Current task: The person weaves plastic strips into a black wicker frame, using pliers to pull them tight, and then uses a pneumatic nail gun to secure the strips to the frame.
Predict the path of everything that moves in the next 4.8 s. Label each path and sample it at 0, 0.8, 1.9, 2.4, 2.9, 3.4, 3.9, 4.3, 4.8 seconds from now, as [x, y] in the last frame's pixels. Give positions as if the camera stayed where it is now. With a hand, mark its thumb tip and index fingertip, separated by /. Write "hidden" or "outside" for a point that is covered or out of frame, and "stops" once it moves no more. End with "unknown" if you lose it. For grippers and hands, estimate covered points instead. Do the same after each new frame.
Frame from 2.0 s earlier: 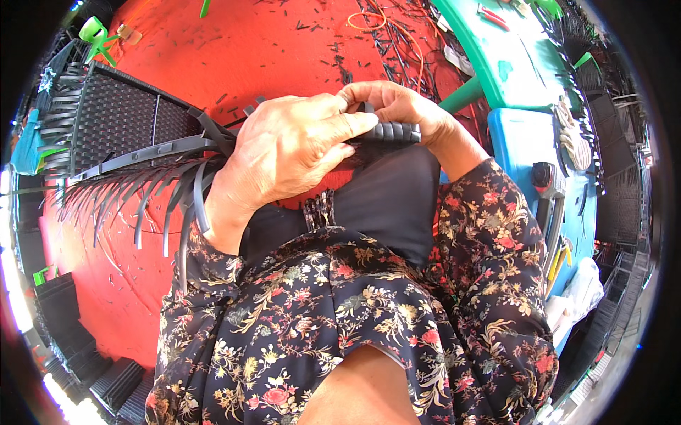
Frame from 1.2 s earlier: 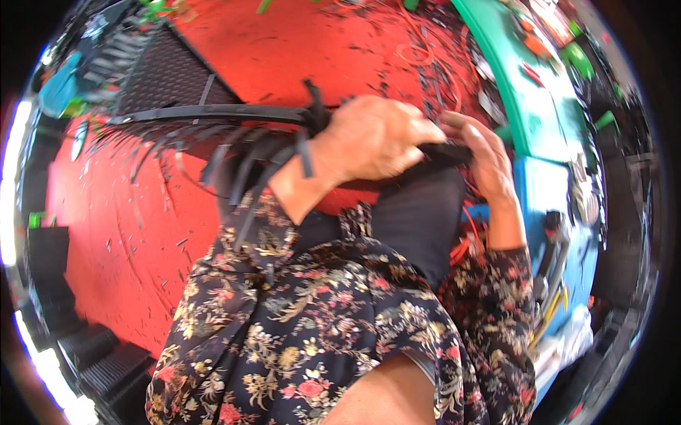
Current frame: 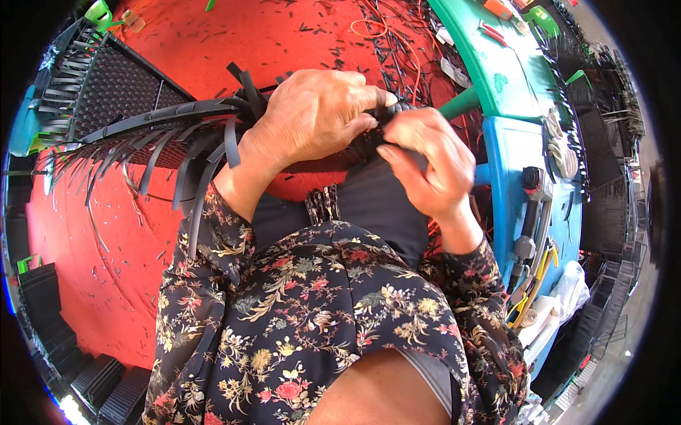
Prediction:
black wicker chair frame: [213, 125] [220, 130] [224, 128] [211, 123] [222, 121] [216, 128] [214, 135] [212, 144] [216, 145]
gray and red pneumatic nail gun: [534, 207] [534, 207] [534, 207] [534, 207] [534, 207] [533, 212] [533, 203] [518, 155] [436, 136]
left hand: [367, 117]/[385, 96] [369, 132]/[391, 107] [362, 129]/[377, 108] [358, 118]/[367, 102] [363, 68]/[364, 55] [359, 72]/[363, 56] [369, 75]/[371, 58] [364, 83]/[370, 71] [368, 86]/[385, 74]
right hand: [382, 144]/[395, 136] [388, 159]/[397, 164] [367, 94]/[388, 100] [378, 150]/[393, 124] [373, 76]/[386, 61] [523, 208]/[552, 207] [520, 210]/[532, 212] [504, 195]/[507, 163] [456, 194]/[445, 154]

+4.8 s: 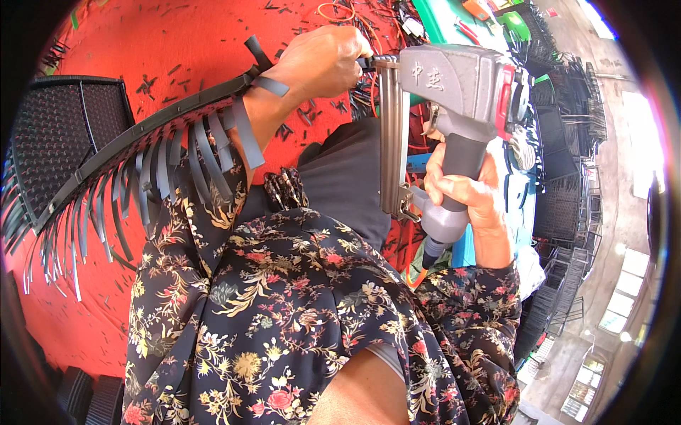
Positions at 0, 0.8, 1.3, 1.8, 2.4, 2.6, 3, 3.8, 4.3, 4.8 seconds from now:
black wicker chair frame: [176, 119] [174, 111] [167, 119] [147, 130] [136, 101] [166, 73] [155, 70] [84, 29] hidden hidden
gray and red pneumatic nail gun: [447, 122] [446, 123] [512, 178] [508, 179] [493, 166] [506, 126] hidden hidden hidden hidden
left hand: [350, 66]/[367, 56] [348, 60]/[363, 49] [333, 67]/[346, 53] [325, 77]/[337, 59] [325, 54]/[334, 37] [325, 53]/[336, 34] [309, 39]/[323, 16] outside unknown
right hand: [442, 181]/[429, 141] [428, 164]/[419, 136] [498, 188]/[498, 185] [486, 184]/[492, 178] [471, 153]/[497, 131] [377, 90]/[386, 49] [330, 61]/[323, 46] outside outside outside

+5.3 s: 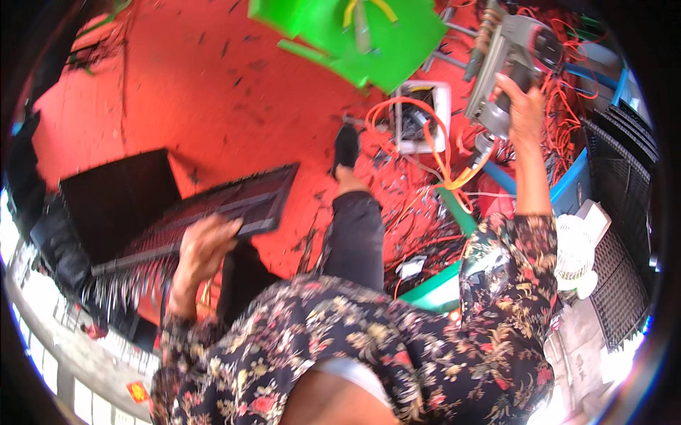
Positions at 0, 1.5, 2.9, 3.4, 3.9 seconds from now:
black wicker chair frame: [176, 223] [165, 265] stops
gray and red pneumatic nail gun: [511, 74] [283, 323] [300, 315] [301, 316] [306, 313]
left hand: [234, 244]/[239, 225] [262, 256]/[271, 245] stops
right hand: [499, 74]/[501, 73] [282, 337]/[284, 328] [296, 337]/[295, 330] stops

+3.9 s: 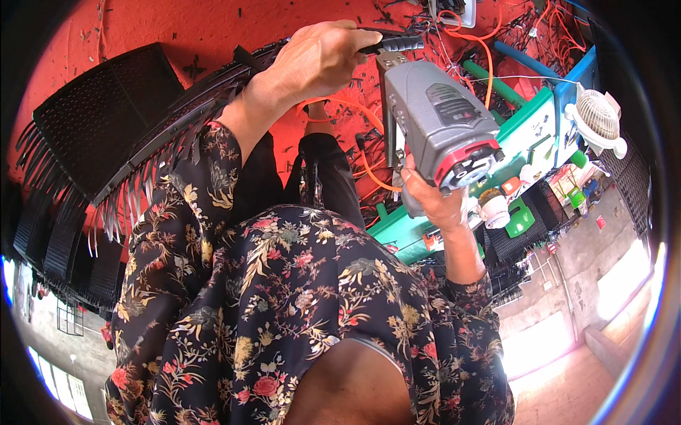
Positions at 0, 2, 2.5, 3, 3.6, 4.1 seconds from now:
black wicker chair frame: [181, 112] [181, 108] [183, 108] [183, 109] [180, 113] [164, 108]
gray and red pneumatic nail gun: [436, 122] [423, 129] [428, 128] [434, 126] [427, 127] [515, 142]
right hand: [401, 178]/[405, 160] [403, 187]/[404, 166] [408, 185]/[414, 165] [409, 187]/[414, 167] [406, 178]/[414, 156] [467, 160]/[479, 152]

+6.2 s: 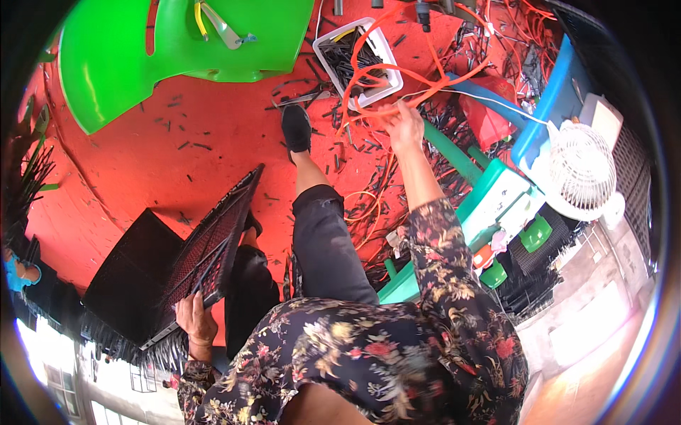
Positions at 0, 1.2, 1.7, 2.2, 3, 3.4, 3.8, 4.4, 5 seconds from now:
black wicker chair frame: [181, 271] [180, 289] [195, 267] [201, 262] [183, 280] [186, 278] [198, 273] [218, 296] [219, 261]
orange air hose with coupler: [383, 112] [379, 145] [405, 97] [405, 79] [428, 139] [426, 139] [391, 173] [381, 231] [387, 160]
left hand: [209, 304]/[197, 290] [190, 273]/[178, 260] [191, 297]/[178, 283] [198, 311]/[183, 299] [191, 291]/[178, 276] [187, 289]/[174, 275] [183, 284]/[170, 270] [210, 294]/[196, 282] [182, 307]/[167, 296]
right hand: [402, 100]/[398, 103] [350, 118]/[352, 115] [390, 99]/[389, 91] [404, 59]/[403, 49] [417, 133]/[409, 136] [420, 133]/[418, 138] [379, 165]/[376, 170] [351, 241]/[352, 229] [348, 205]/[348, 200]

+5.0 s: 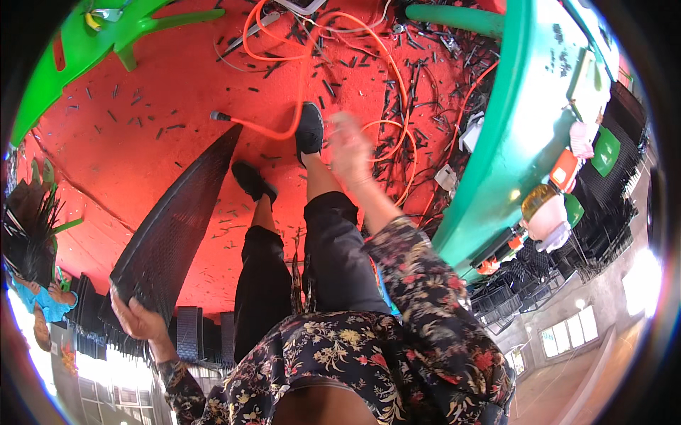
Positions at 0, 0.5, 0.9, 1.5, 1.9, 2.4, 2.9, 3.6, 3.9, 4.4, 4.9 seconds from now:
black wicker chair frame: [170, 239] [165, 244] [169, 242] [165, 241] [156, 287] [157, 277] [161, 268] [166, 276] [162, 260] [165, 252] [152, 206]
orange air hose with coupler: [367, 48] [365, 46] [380, 88] [358, 115] [406, 251] hidden [590, 369] [543, 377] [433, 417] [313, 391] [313, 380]
left hand: [127, 298]/[110, 286] [110, 349]/[99, 345] [135, 331]/[118, 328] [132, 326]/[118, 323] [125, 275]/[108, 264] [126, 222]/[109, 211] [129, 218]/[113, 206] [123, 222]/[107, 209] [118, 213]/[103, 199] [111, 217]/[94, 201] [97, 188]/[85, 172]
right hand: [332, 126]/[331, 121] [380, 66]/[394, 63] [364, 111]/[367, 109] [356, 131]/[358, 138] [405, 284]/[405, 279] outside [550, 387]/[546, 383] [507, 383]/[513, 375] [430, 412]/[433, 405] [321, 379]/[317, 373] [311, 373]/[306, 367]

